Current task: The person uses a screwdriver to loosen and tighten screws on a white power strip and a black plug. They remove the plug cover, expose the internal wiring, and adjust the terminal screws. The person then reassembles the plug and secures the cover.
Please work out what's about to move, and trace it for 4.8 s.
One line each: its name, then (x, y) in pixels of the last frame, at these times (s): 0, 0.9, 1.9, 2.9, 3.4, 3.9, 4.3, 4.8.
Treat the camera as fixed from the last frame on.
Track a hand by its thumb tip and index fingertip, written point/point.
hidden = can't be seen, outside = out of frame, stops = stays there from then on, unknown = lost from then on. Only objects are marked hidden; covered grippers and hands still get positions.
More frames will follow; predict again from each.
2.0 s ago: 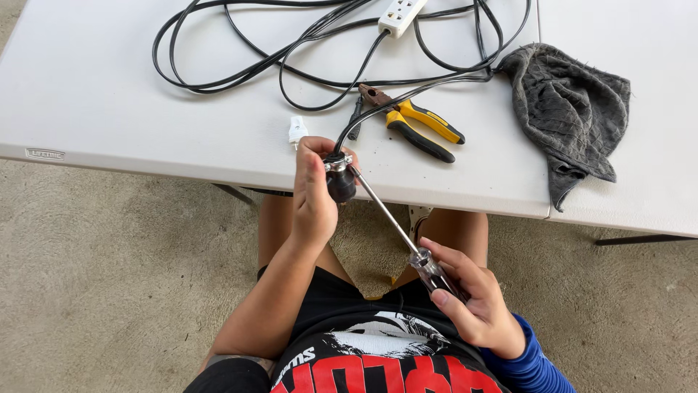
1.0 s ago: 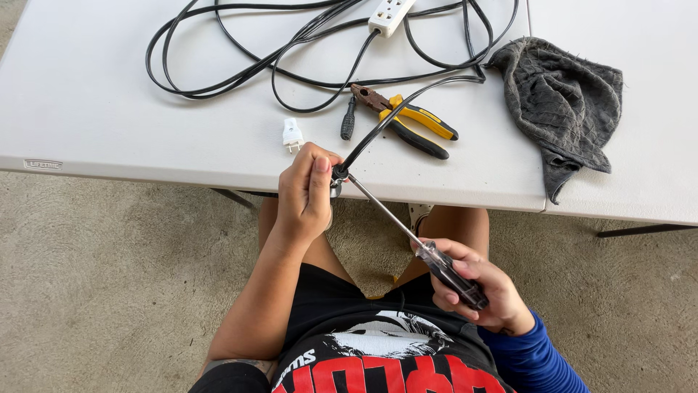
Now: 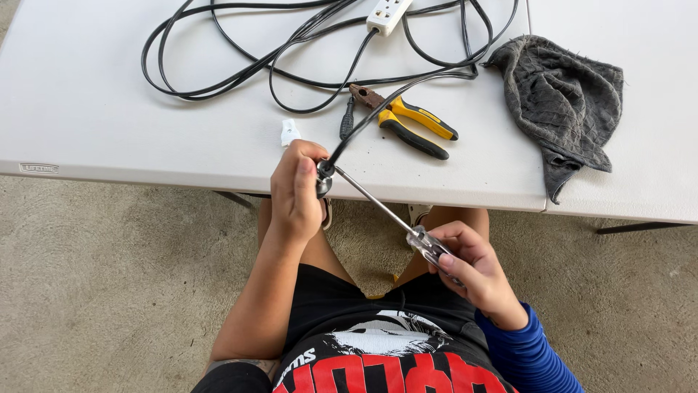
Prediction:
black corded plug with orange face: (324, 181) (331, 192) (333, 199) (328, 191) stops
screwdriver with clear and black handle: (409, 229) (418, 233) (426, 223) (427, 211) stops
left hand: (302, 159)/(322, 165) (318, 184)/(330, 176) (326, 169)/(349, 181) (316, 161)/(341, 174) (315, 160)/(338, 171) (317, 158)/(340, 172) (315, 156)/(337, 168) (317, 155)/(343, 170)
right hand: (443, 256)/(429, 237) (433, 259)/(448, 235) (458, 257)/(464, 216) (484, 231)/(513, 189) (468, 236)/(492, 177) (466, 226)/(475, 184) (468, 243)/(472, 211) (465, 241)/(467, 213)

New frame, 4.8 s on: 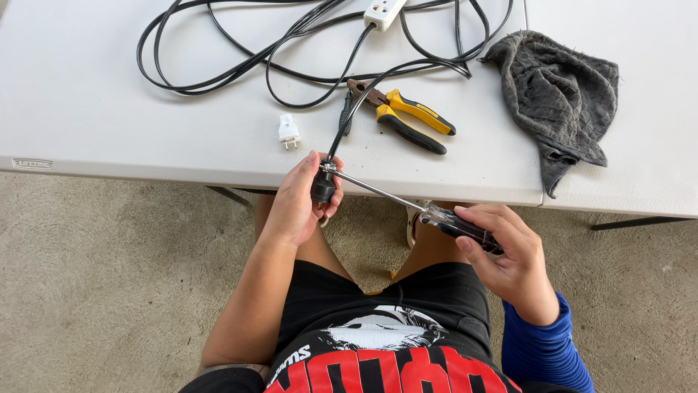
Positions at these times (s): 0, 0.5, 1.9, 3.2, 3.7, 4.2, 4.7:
screwdriver with clear and black handle: (421, 210) (419, 213) (412, 220) (407, 222) (406, 213) (406, 209) (405, 216)
left hand: (312, 153)/(338, 168) (312, 154)/(338, 169) (316, 160)/(336, 173) (324, 165)/(336, 181) (320, 161)/(332, 176) stops
right hand: (461, 238)/(463, 210) (460, 240)/(462, 213) (443, 252)/(453, 216) (420, 245)/(439, 219) (420, 238)/(431, 208) (424, 229)/(431, 210) (417, 238)/(431, 215)

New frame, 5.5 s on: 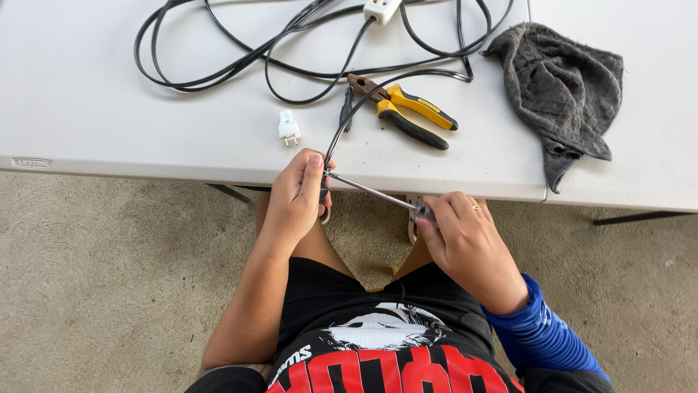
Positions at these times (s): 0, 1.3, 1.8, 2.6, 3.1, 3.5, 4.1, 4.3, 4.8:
black corded plug with orange face: (324, 188) (337, 184) (338, 161) (345, 151) (344, 151) (343, 151) (338, 144) (335, 144) (331, 143)
screwdriver with clear and black handle: (410, 207) (495, 117) (505, 158) (424, 226) (419, 233) (427, 216) (438, 194) (443, 186) (440, 184)
left hand: (318, 156)/(334, 172) (322, 160)/(352, 161) (317, 145)/(348, 135) (330, 135)/(343, 130) (345, 145)/(343, 129) (342, 143)/(339, 132) (329, 131)/(328, 126) (329, 132)/(328, 126) (321, 130)/(323, 127)
right hand: (420, 226)/(428, 198) (484, 131)/(514, 120) (508, 182)/(519, 180) (443, 256)/(442, 227) (450, 245)/(414, 248) (446, 255)/(457, 206) (504, 220)/(528, 187) (499, 219)/(519, 189) (498, 196)/(523, 168)

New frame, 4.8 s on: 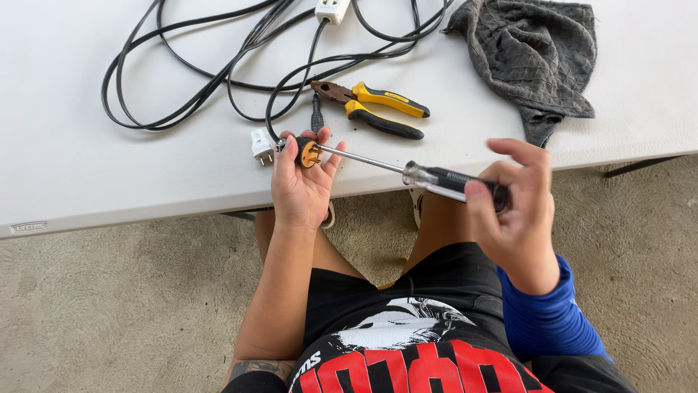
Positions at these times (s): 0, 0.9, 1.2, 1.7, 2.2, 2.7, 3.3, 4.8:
screwdriver with clear and black handle: (412, 172) (411, 163) (410, 163) (408, 157) (412, 156) (408, 164) (414, 168) (389, 193)
left hand: (289, 140)/(292, 137) (286, 137)/(290, 136) (283, 136)/(290, 136) (278, 137)/(289, 136) (280, 136)/(291, 138) (277, 136)/(289, 138) (272, 136)/(286, 136) (273, 133)/(286, 134)
right hand: (473, 173)/(493, 140) (451, 186)/(501, 123) (463, 181)/(502, 122) (468, 169)/(504, 109) (469, 171)/(486, 131) (462, 167)/(486, 117) (455, 185)/(465, 162) (434, 222)/(435, 194)

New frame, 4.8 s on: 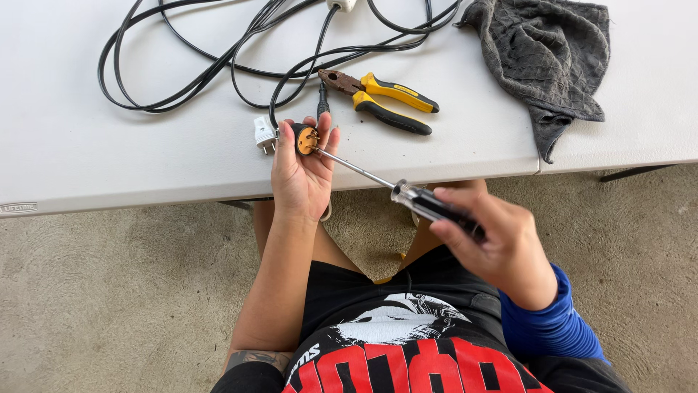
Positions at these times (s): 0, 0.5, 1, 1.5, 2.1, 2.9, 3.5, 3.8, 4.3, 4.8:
screwdriver with clear and black handle: (399, 191) (403, 179) (411, 180) (409, 181) (411, 179) stops
right hand: (444, 222)/(446, 195) (445, 222)/(485, 163) (462, 187)/(490, 145) (464, 206)/(500, 147) (475, 190)/(492, 136) (466, 194)/(485, 145) (461, 197)/(510, 125) (466, 188)/(512, 124) (473, 194)/(496, 131) (456, 196)/(505, 122)

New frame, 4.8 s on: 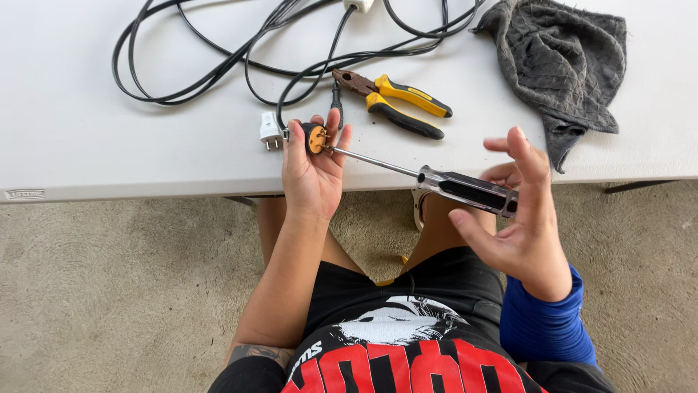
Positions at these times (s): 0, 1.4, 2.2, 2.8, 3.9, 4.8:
screwdriver with clear and black handle: (423, 177) (416, 170) (417, 165) (421, 161) (424, 160) (416, 182)
left hand: (288, 124)/(303, 124) (292, 122)/(308, 120) (297, 119)/(312, 123) (295, 120)/(308, 122) (295, 122)/(303, 121) (306, 120)/(299, 117)
right hand: (465, 197)/(518, 124) (467, 187)/(479, 168) (464, 190)/(513, 132) (471, 182)/(508, 118) (478, 170)/(513, 116) (452, 171)/(432, 206)

